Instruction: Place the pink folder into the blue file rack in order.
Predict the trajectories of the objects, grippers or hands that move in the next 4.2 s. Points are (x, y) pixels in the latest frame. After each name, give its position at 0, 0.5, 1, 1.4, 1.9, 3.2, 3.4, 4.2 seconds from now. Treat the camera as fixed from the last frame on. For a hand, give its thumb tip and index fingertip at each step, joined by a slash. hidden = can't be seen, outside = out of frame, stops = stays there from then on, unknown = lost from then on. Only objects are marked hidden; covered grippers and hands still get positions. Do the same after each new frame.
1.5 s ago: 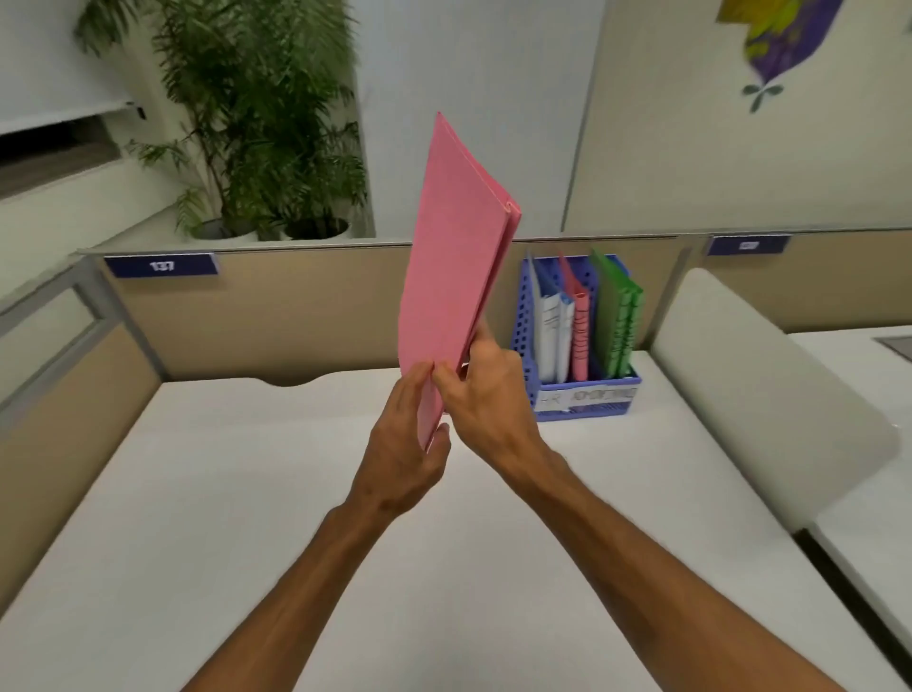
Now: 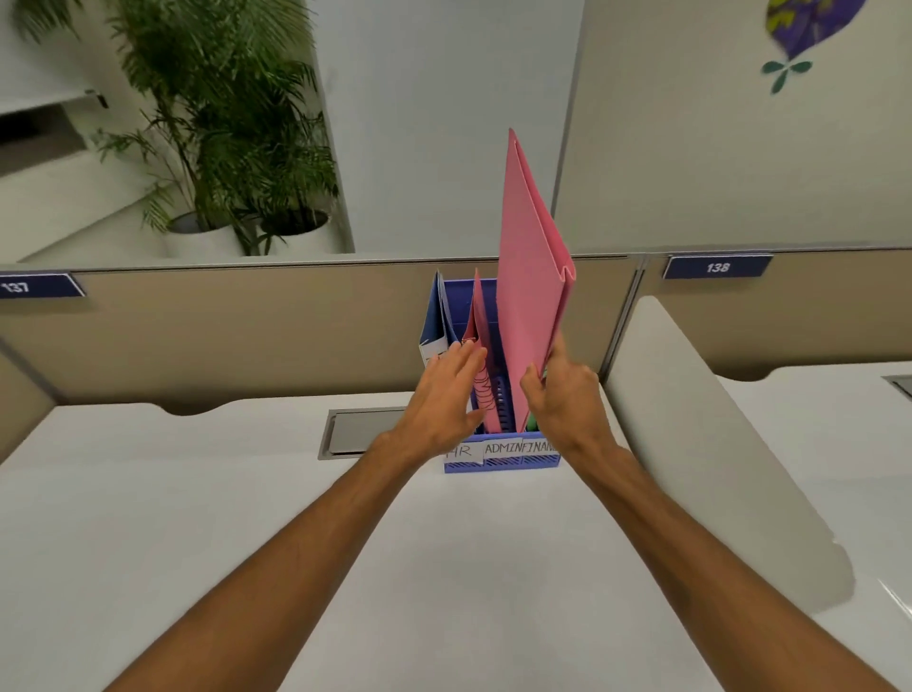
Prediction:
pink ADMIN folder: (532, 282) (507, 300) (507, 312) (503, 311) (513, 315) (520, 320) (520, 324) (506, 341)
left hand: (491, 412)/(484, 343) (483, 396)/(479, 333) (467, 400)/(467, 338) (471, 388)/(470, 334) (473, 392)/(487, 353) (505, 430)/(485, 431) (502, 428)/(483, 428) (486, 471)/(480, 435)
right hand: (523, 360)/(540, 329) (506, 355)/(517, 335) (504, 358)/(515, 343) (490, 364)/(509, 340) (502, 362)/(519, 343) (508, 359)/(526, 351) (508, 361)/(526, 352) (497, 403)/(515, 391)

